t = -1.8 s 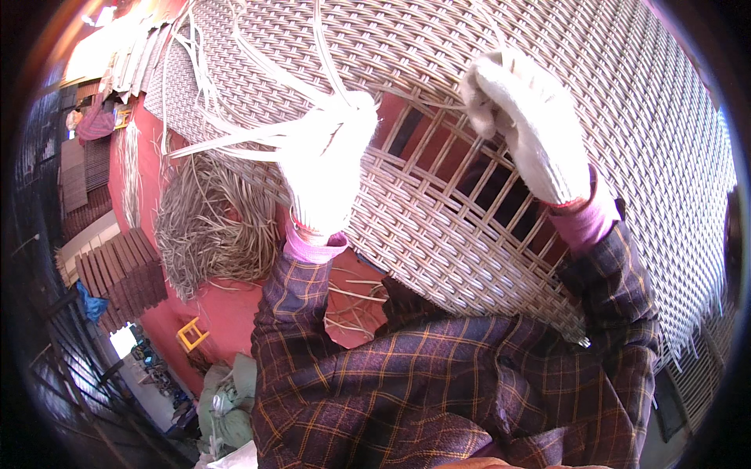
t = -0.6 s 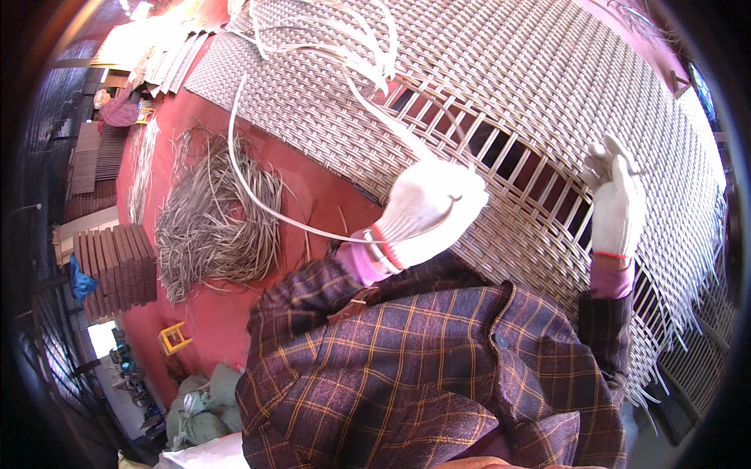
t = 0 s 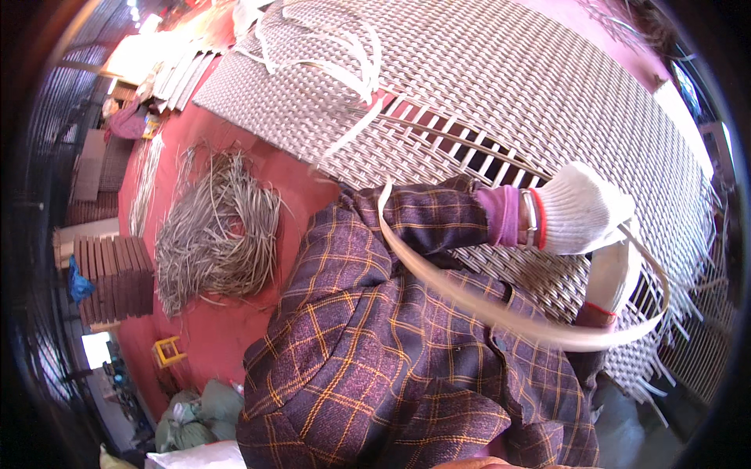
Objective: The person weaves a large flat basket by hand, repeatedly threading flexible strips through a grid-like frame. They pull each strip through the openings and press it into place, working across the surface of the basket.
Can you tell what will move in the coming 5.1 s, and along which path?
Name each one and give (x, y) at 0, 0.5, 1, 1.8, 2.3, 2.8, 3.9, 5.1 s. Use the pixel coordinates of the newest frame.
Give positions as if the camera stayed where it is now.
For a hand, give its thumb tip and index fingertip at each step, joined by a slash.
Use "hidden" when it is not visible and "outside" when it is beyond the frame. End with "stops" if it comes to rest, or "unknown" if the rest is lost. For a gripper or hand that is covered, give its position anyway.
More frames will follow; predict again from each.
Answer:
long flat rattan strip: (610, 220) (580, 188) (646, 272) (539, 164) (527, 165) (527, 149) (413, 94) (320, 103)
left hand: (617, 236)/(614, 217) (632, 262)/(637, 248) (642, 279)/(639, 271) (652, 307)/(650, 294) (645, 293)/(648, 281) (442, 123)/(456, 122) (509, 132)/(515, 127) (499, 156)/(526, 138)
right hand: (615, 228)/(616, 208) (627, 252)/(621, 237) (647, 281)/(643, 254) (675, 311)/(675, 279) (661, 299)/(659, 272) (638, 228)/(628, 209) (496, 143)/(480, 138) (538, 140)/(528, 131)

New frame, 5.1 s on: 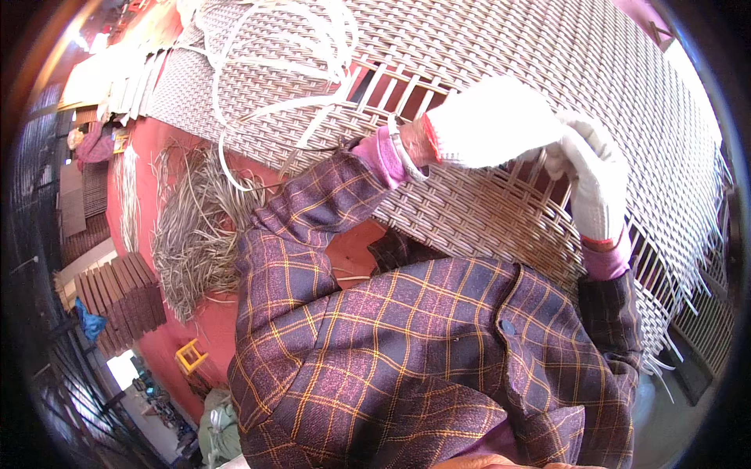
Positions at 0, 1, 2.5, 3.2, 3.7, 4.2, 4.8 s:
long flat rattan strip: (293, 103) (261, 90) (315, 172) (267, 77) (263, 74) (269, 117) (275, 108)
left hand: (523, 149)/(555, 129) (356, 74)/(359, 61) (368, 81)/(377, 77) (369, 69)/(387, 48) (384, 80)/(408, 61) (383, 90)/(396, 72) (392, 71)/(399, 58)
right hand: (565, 127)/(552, 113) (396, 77)/(387, 71) (376, 87)/(375, 95) (374, 60)/(364, 71) (449, 92)/(431, 93) (427, 99)/(415, 105) (418, 84)/(416, 100)

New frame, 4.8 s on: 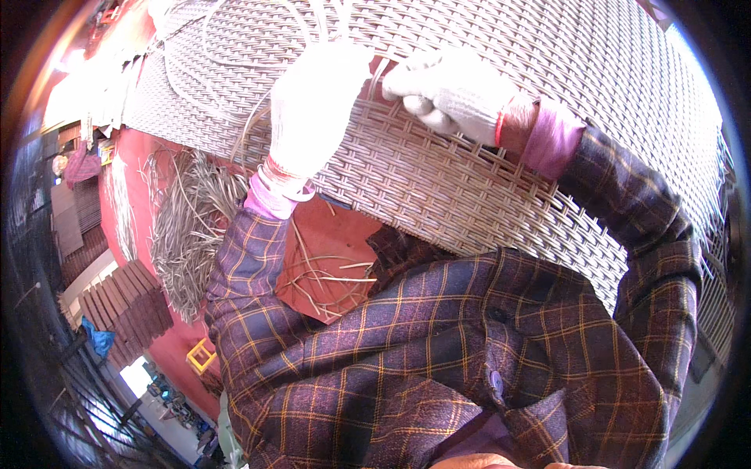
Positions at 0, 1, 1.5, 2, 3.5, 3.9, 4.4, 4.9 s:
long flat rattan strip: (249, 123) (271, 115) (267, 117) (123, 209) (255, 153) (352, 84) (396, 94) (401, 101)
left hand: (360, 72)/(366, 57) (393, 106)/(404, 91) (387, 92)/(397, 73) (414, 131)/(437, 107) (471, 136)/(491, 117) (457, 134)/(475, 123) (500, 155)/(514, 140) (483, 155)/(495, 148)
right hand: (388, 82)/(388, 97) (419, 110)/(421, 118) (433, 101)/(432, 119) (484, 131)/(468, 132) (520, 143)/(505, 144) (499, 144)/(486, 141) (545, 156)/(533, 162) (512, 166)/(500, 176)

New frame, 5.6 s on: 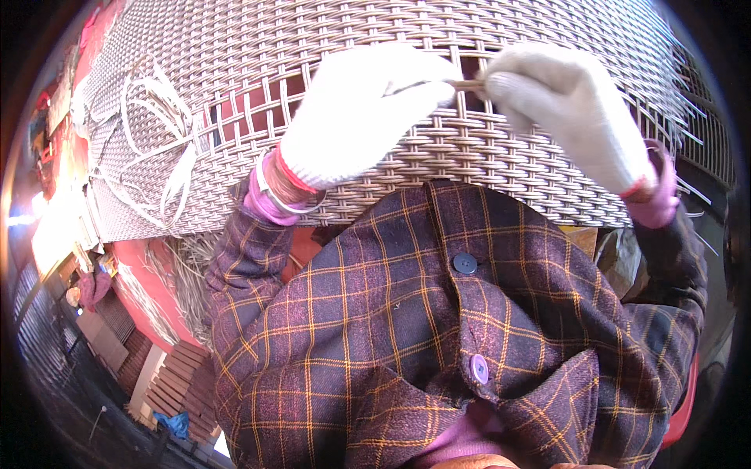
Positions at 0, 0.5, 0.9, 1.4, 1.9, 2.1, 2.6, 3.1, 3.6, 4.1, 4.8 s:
long flat rattan strip: (287, 101) (274, 105) (276, 105) (292, 97) (295, 94) (318, 90) (329, 90) (336, 88) (366, 82) (370, 83) (426, 77)
left hand: (438, 98)/(443, 84) (379, 117)/(392, 99) (372, 117)/(396, 97) (405, 90)/(401, 71) (432, 88)/(442, 72) (426, 92)/(435, 79) (445, 84)/(448, 63) (483, 81)/(485, 61) (485, 91)/(489, 76) (526, 82)/(529, 80) (547, 94)/(555, 76)
right hand: (488, 90)/(485, 92) (456, 111)/(438, 82) (453, 103)/(444, 99) (440, 92)/(445, 107) (491, 85)/(479, 79) (466, 89)/(442, 80) (473, 92)/(482, 109) (532, 91)/(515, 85) (493, 92)/(497, 97) (564, 89)/(549, 75) (575, 91)/(584, 111)

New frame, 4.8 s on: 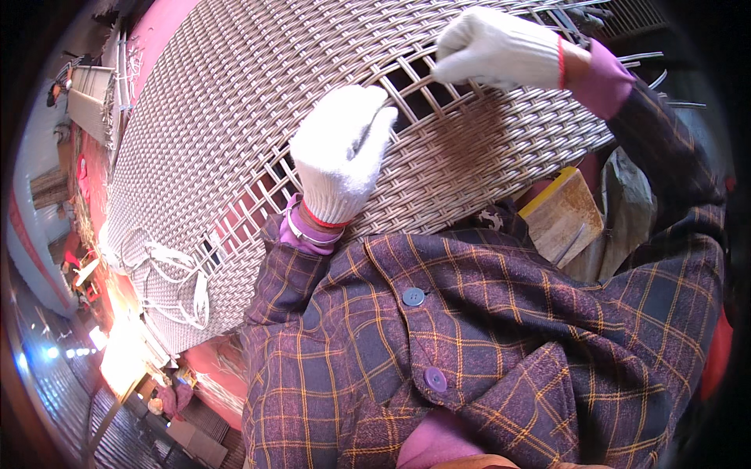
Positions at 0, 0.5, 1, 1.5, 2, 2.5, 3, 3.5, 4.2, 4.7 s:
long flat rattan strip: (291, 176) (308, 160) (285, 182) (330, 143) (329, 138) (321, 136) (315, 136) (322, 138) (328, 147) (330, 149)
bunch of loose rattan strip ends: (174, 272) (174, 272) (174, 272) (174, 272) (174, 272) (169, 283) (180, 291) (172, 284) (180, 254) (178, 257)
left hand: (394, 110)/(382, 91) (425, 89)/(415, 89) (411, 93)/(401, 87) (268, 224)/(262, 208) (160, 276)/(143, 272) (151, 312)/(150, 293) (174, 316)/(173, 298) (157, 301)/(142, 275) (137, 242)/(135, 230) (136, 266)/(132, 255)
right hand: (434, 76)/(460, 85) (451, 77)/(435, 74) (451, 68)/(476, 72) (510, 49)/(531, 59) (505, 42)/(529, 51) (500, 41)/(524, 47) (498, 39)/(521, 47) (502, 42)/(524, 50) (507, 47)/(526, 57) (509, 48)/(529, 55)

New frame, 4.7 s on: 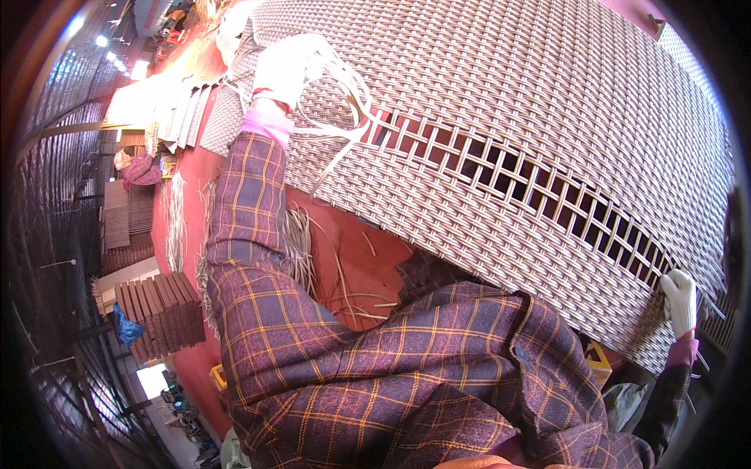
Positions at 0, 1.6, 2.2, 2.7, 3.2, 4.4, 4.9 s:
left hand: (312, 48)/(316, 37) (346, 40)/(363, 23) (339, 61)/(362, 52) (367, 63)/(382, 48) (368, 36)/(375, 25) (341, 41)/(345, 42) (325, 32)/(316, 29)

